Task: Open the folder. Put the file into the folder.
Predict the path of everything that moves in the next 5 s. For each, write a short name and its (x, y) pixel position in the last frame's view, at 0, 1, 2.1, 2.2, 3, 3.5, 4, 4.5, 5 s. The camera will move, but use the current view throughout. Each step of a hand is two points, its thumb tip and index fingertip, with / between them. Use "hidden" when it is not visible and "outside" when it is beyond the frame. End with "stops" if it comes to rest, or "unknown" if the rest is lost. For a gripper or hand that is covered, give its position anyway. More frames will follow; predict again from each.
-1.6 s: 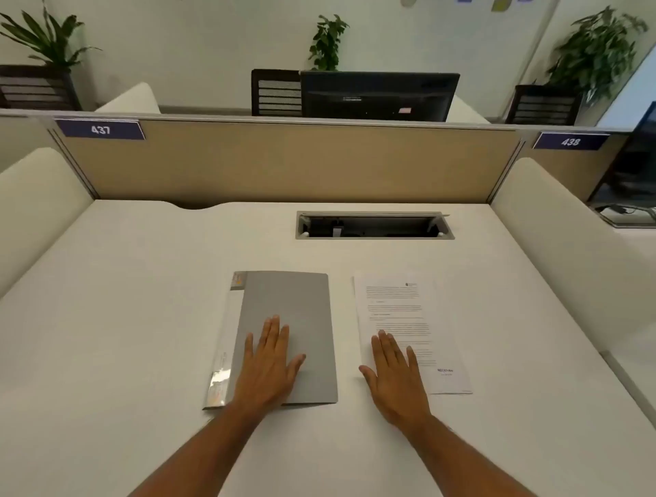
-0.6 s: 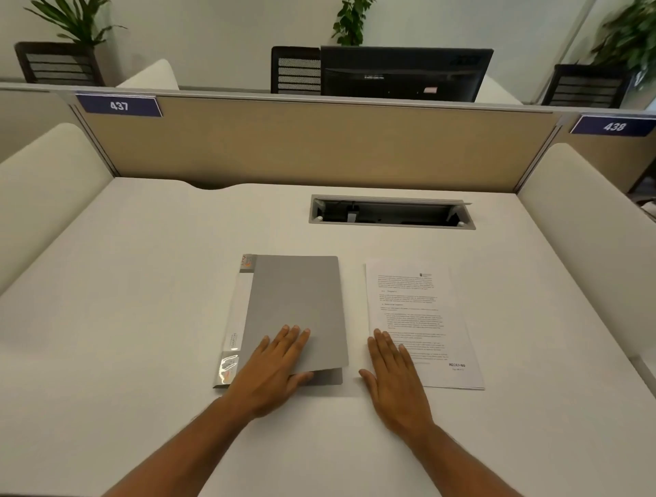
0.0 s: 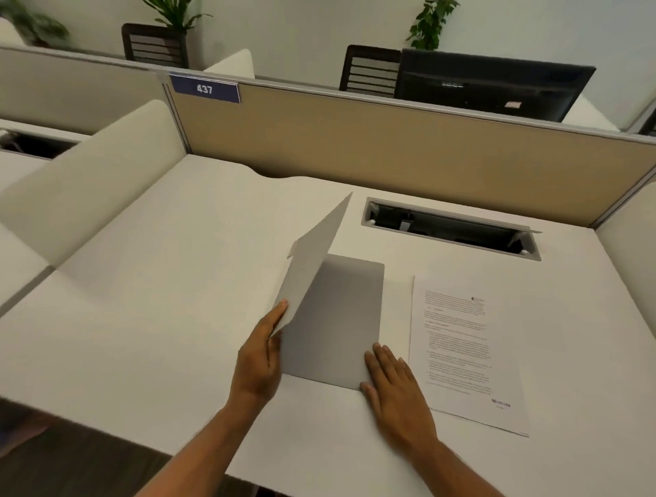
gray plastic folder: (320, 307) (266, 301) stops
stack of printed white pages: (461, 348) (461, 348) (461, 348) (461, 348) (461, 348) (457, 347) (461, 348) (462, 349) (445, 319)
left hand: (279, 328)/(281, 303) (264, 319)/(263, 313) (281, 284)/(289, 283) (280, 274)/(289, 273) (382, 309)/(386, 304) (428, 381)/(430, 334) (429, 381)/(432, 335) (430, 381)/(431, 335) (394, 327)/(389, 315)
right hand: (366, 381)/(371, 349) (368, 376)/(369, 349) (365, 369)/(365, 342) (364, 371)/(365, 343) (416, 352)/(435, 333) (484, 363)/(513, 375) (501, 355)/(511, 372) (518, 373)/(524, 382) (492, 349)/(489, 342)

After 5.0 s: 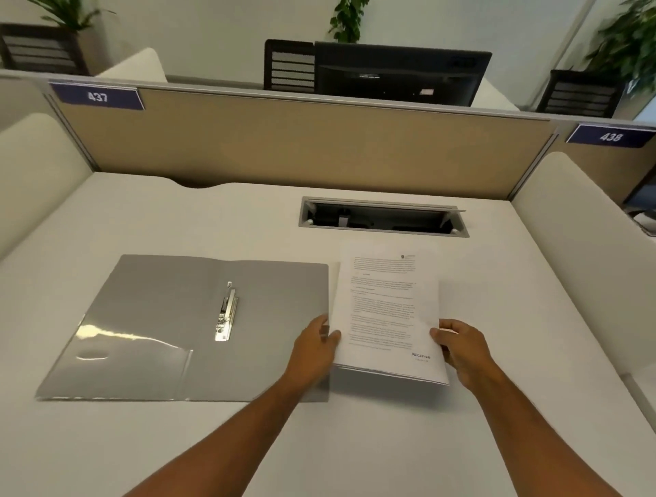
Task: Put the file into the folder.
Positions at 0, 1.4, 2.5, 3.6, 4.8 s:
stack of printed white pages: (387, 310) (272, 327) stops
left hand: (338, 329)/(333, 317) (224, 357)/(215, 350) (221, 398)/(219, 369) (214, 401)/(210, 379) (216, 418)/(211, 404)
right hand: (433, 332)/(430, 326) (318, 335)/(315, 333) (317, 398)/(320, 373) (320, 419)/(322, 406) (314, 425)/(318, 402)

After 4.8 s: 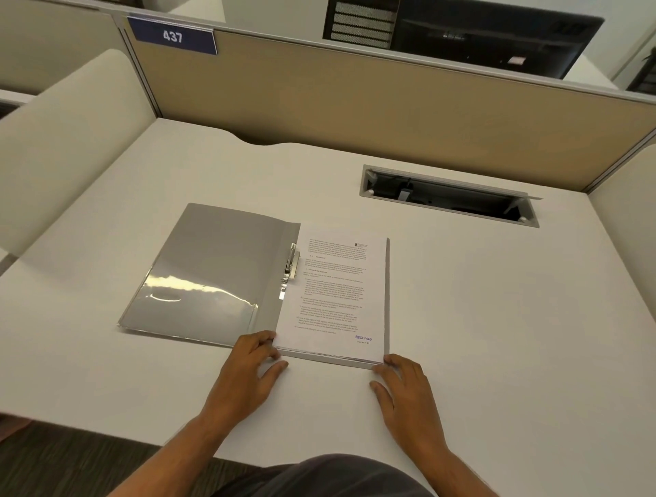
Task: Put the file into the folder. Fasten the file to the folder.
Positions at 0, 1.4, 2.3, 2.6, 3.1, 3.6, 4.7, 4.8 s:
left hand: (284, 370)/(278, 356) (286, 369)/(278, 352) (289, 235)/(294, 230) (301, 225)/(303, 217) (308, 229)/(310, 216) (309, 229)/(309, 221) (305, 223)/(305, 215) (300, 220)/(300, 215)
right hand: (373, 391)/(378, 370) (373, 393)/(378, 369) (399, 272)/(397, 262) (393, 245)/(395, 236) (382, 242)/(385, 234) (383, 243)/(385, 238) (400, 243)/(397, 237) (403, 247)/(399, 239)

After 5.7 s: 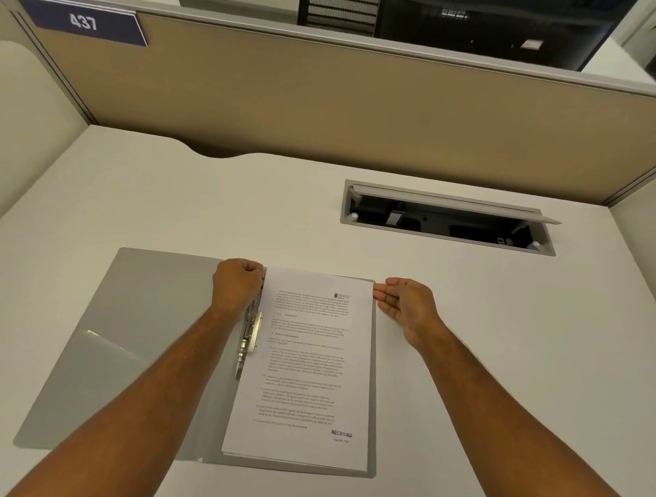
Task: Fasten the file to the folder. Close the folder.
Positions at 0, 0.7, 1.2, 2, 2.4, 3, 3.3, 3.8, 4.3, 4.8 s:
left hand: (259, 272)/(266, 272) (267, 269)/(273, 262) (245, 278)/(251, 266) (241, 310)/(256, 317) (221, 339)/(239, 339) (235, 369)/(231, 341) (236, 369)/(235, 344) (186, 362)/(188, 344) (89, 367)/(56, 355) (51, 351)/(35, 338)
right hand: (391, 291)/(385, 282) (369, 291)/(371, 279) (386, 314)/(384, 304) (385, 368)/(382, 352) (379, 370)/(378, 355) (378, 371)/(377, 354) (375, 372)/(377, 355) (371, 368)/(377, 355) (366, 400)/(373, 371) (365, 407)/(369, 376)

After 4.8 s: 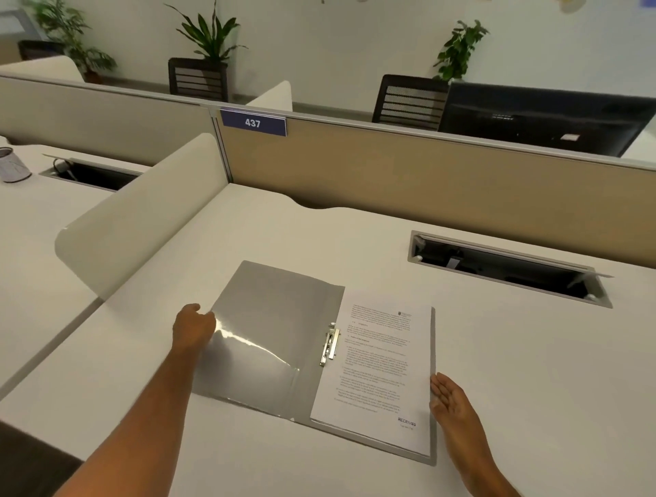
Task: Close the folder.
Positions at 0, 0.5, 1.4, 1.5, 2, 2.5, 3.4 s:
gray plastic folder: (310, 354) (310, 346) (368, 355) (375, 359) (377, 367) (365, 333) (354, 264)
left hand: (210, 316)/(198, 308) (233, 271)/(240, 272) (327, 340)/(308, 348) (340, 353)/(305, 338) (342, 371)/(316, 352) (323, 330)/(317, 322) (320, 256)/(312, 262)
right hand: (432, 400)/(435, 377) (435, 400)/(435, 377) (437, 389)/(436, 376) (443, 384)/(439, 377) (425, 426)/(434, 401) (406, 384)/(418, 367) (380, 293)/(393, 285)

